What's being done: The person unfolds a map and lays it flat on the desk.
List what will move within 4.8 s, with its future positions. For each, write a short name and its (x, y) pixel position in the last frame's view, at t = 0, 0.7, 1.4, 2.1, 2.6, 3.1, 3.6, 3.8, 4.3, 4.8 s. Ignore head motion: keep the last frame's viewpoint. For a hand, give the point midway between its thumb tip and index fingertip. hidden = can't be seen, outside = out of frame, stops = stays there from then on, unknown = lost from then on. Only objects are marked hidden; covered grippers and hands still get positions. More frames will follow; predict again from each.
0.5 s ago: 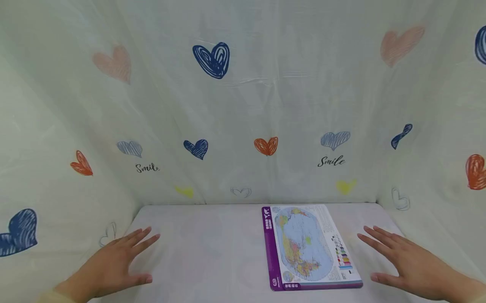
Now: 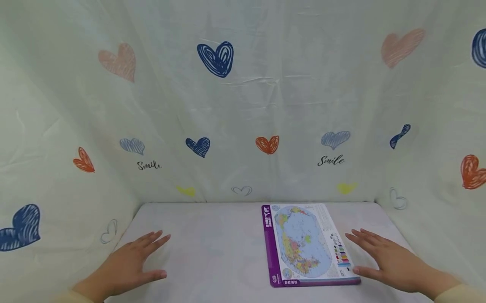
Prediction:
folding world map with purple border: (309, 244) (303, 244) (306, 243) (305, 241) (303, 239) (293, 234) (289, 234) (286, 234) (281, 237) (277, 240)
left hand: (165, 258) (261, 258) (270, 252) (264, 255) (251, 252) (228, 249) (202, 250) (191, 252) (172, 254) (165, 255)
right hand: (349, 256) (334, 258) (339, 255) (341, 251) (346, 247) (351, 244) (360, 244) (365, 244) (375, 248) (379, 250)

